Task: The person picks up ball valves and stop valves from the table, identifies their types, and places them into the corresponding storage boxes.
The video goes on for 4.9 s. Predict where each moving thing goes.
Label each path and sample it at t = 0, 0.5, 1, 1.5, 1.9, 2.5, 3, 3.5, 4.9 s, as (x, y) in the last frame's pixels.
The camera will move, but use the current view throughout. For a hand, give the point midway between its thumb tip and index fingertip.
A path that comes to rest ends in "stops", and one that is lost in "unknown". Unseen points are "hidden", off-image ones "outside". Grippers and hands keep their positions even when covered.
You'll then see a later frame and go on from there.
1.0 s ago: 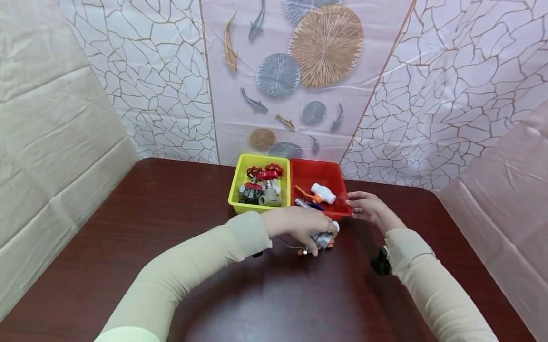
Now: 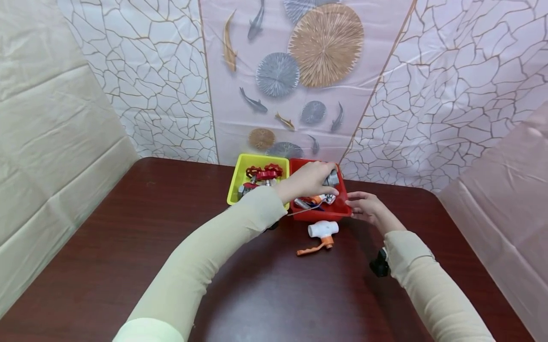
silver metal ball valve: (330, 179) (328, 165) (318, 163) (310, 166) (310, 172) (315, 177) (316, 181) stops
left hand: (342, 184) (338, 163) (328, 163) (317, 163) (318, 170) (320, 174) (318, 178) (318, 181) (313, 173)

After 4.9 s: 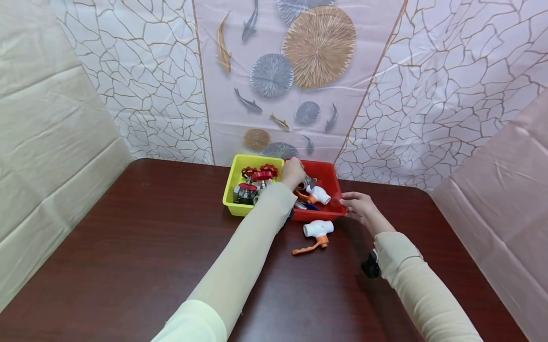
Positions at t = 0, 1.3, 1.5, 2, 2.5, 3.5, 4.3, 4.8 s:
left hand: (308, 173) (306, 176) (307, 181) (301, 192) (293, 205) (286, 209) stops
right hand: (345, 198) (345, 198) (345, 199) (349, 197) (338, 206) (317, 226) (314, 230) (312, 233)

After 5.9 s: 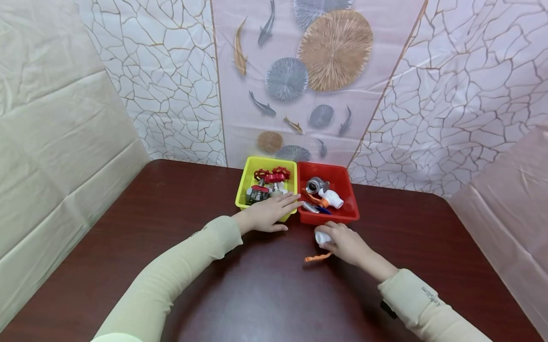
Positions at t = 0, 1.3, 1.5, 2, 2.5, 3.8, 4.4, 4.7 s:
white plastic ball valve with orange handle: (325, 238) (335, 205) (335, 199) (336, 182) (337, 181) (333, 190) (331, 194) (330, 194)
right hand: (323, 238) (333, 206) (334, 200) (336, 184) (337, 184) (336, 189) (335, 194) (334, 196)

